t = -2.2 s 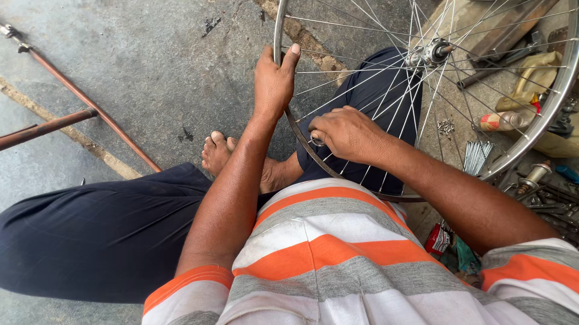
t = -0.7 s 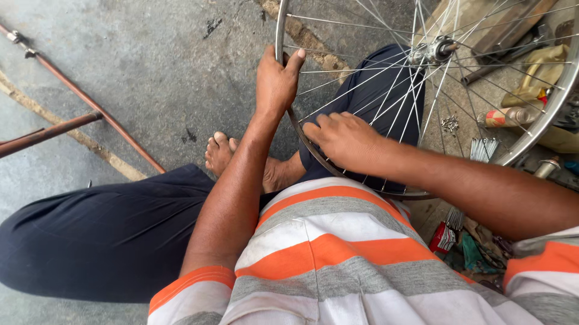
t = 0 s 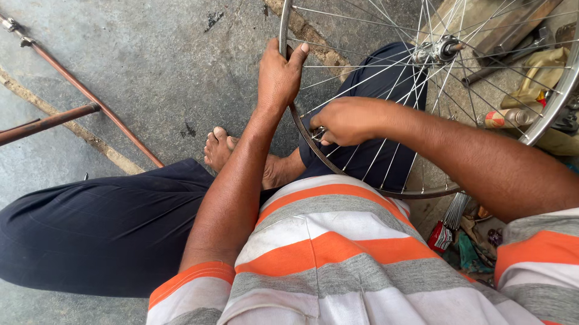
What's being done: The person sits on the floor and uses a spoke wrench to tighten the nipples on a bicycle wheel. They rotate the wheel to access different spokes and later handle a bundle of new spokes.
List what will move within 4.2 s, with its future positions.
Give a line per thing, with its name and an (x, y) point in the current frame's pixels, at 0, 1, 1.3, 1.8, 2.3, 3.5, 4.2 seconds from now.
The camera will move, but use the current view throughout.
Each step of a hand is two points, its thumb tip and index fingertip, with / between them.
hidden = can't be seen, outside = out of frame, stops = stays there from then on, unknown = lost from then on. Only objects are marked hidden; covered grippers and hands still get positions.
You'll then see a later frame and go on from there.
spoked bicycle wheel: (436, 51) (434, 50) (434, 48) (431, 40) (431, 37) (431, 37) (435, 44)
round metal spoke wrench: (318, 134) (333, 107) (319, 107) (309, 108) (305, 108) (305, 109) (312, 120)
left hand: (307, 46)/(292, 57) (302, 42)/(291, 57) (300, 37)/(287, 56) (297, 35)/(287, 55) (298, 36)/(285, 52) (300, 40)/(287, 55) (300, 42)/(293, 70)
right hand: (326, 150)/(319, 134) (341, 117)/(338, 112) (326, 111)/(321, 101) (313, 124)/(314, 110) (312, 122)/(313, 108) (312, 117)/(305, 106) (319, 131)/(319, 117)

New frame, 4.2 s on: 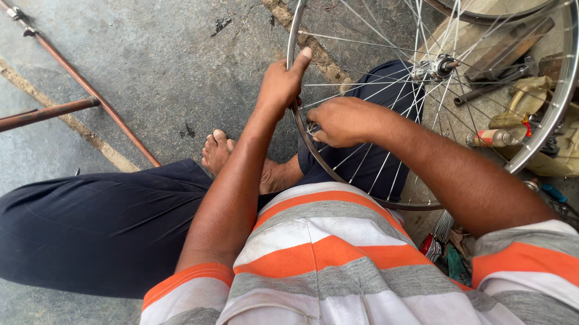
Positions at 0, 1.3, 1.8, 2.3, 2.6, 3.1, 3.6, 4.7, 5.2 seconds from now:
round metal spoke wrench: (313, 129) (316, 133) (313, 132) (310, 135) (312, 135) (326, 156) (345, 162) (322, 147) (323, 148)
left hand: (307, 54)/(298, 80) (312, 52)/(296, 67) stops
right hand: (319, 141)/(320, 127) (318, 128)/(320, 129) (318, 142)/(315, 125) (317, 131)/(316, 126) (319, 127)/(319, 122) (337, 169)/(332, 157) (349, 169)/(351, 165) (323, 159)/(323, 140) (321, 153)/(317, 121)

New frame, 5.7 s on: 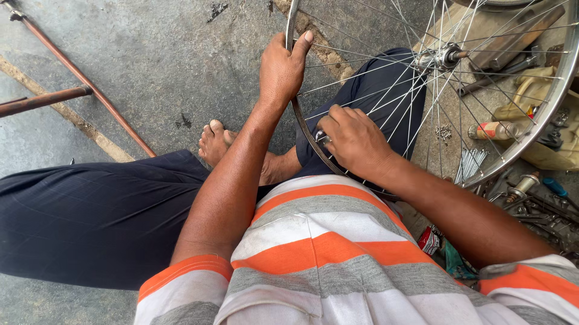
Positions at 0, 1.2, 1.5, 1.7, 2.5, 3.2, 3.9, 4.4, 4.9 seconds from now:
round metal spoke wrench: (321, 137) (322, 139) (322, 139) (323, 141) (330, 112) (323, 129) (318, 142) hidden hidden
right hand: (327, 143)/(325, 127) (326, 139)/(327, 135) (331, 130)/(328, 124) (330, 146)/(325, 129) (337, 111)/(340, 112) (328, 137)/(331, 136) (325, 142)/(327, 134) (320, 138)/(326, 137) (330, 135)/(326, 129)

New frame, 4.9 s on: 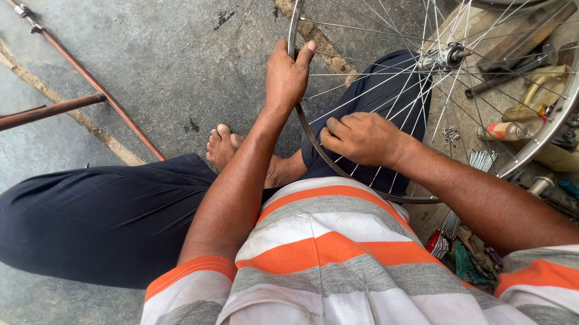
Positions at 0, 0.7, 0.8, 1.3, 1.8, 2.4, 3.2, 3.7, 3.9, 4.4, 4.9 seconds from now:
round metal spoke wrench: hidden (315, 119) (316, 122) hidden hidden hidden (327, 150) (327, 133) (327, 125) (315, 130) hidden
right hand: (331, 137)/(328, 131) (313, 122)/(311, 110) (318, 129)/(311, 109) (318, 123)/(318, 121) (322, 118)/(325, 117) (311, 123)/(318, 125) (338, 157)/(337, 150) (343, 163)/(338, 150) (331, 139)/(329, 125) (318, 129)/(312, 117) (316, 133)/(317, 129)

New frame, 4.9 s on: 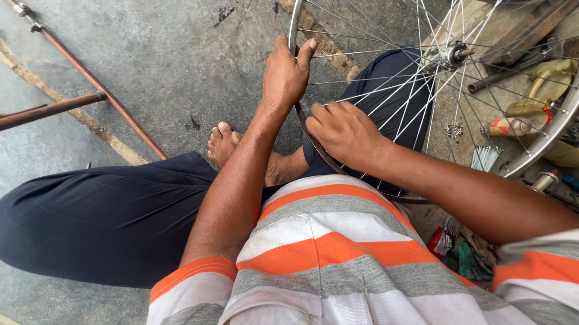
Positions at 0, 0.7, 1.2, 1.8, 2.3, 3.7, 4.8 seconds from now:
round metal spoke wrench: hidden hidden hidden hidden (319, 131) (316, 132) (328, 147)
right hand: (317, 133)/(319, 129) (320, 129)/(323, 125) (323, 139)/(323, 132) (334, 146)/(329, 139) (316, 124)/(318, 122) (319, 142)/(321, 127) (333, 147)/(329, 139)

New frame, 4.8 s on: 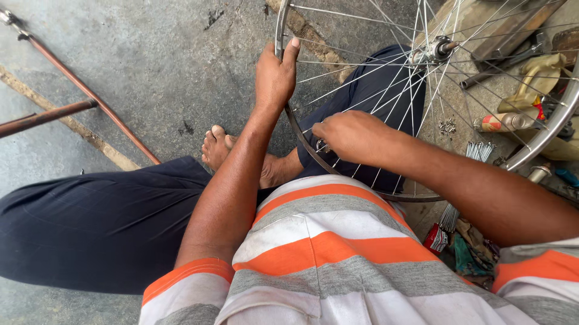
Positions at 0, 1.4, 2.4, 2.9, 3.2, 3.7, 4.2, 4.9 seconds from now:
round metal spoke wrench: (322, 145) (318, 141) (314, 143) (314, 117) (304, 126) (309, 136) (315, 146) (314, 127)
right hand: (327, 145)/(323, 137) (323, 147)/(319, 126) (325, 145)/(324, 139) (322, 116)/(322, 110) (303, 124)/(313, 121) (307, 128)/(305, 123) (324, 156)/(322, 151) (318, 130)/(312, 118)

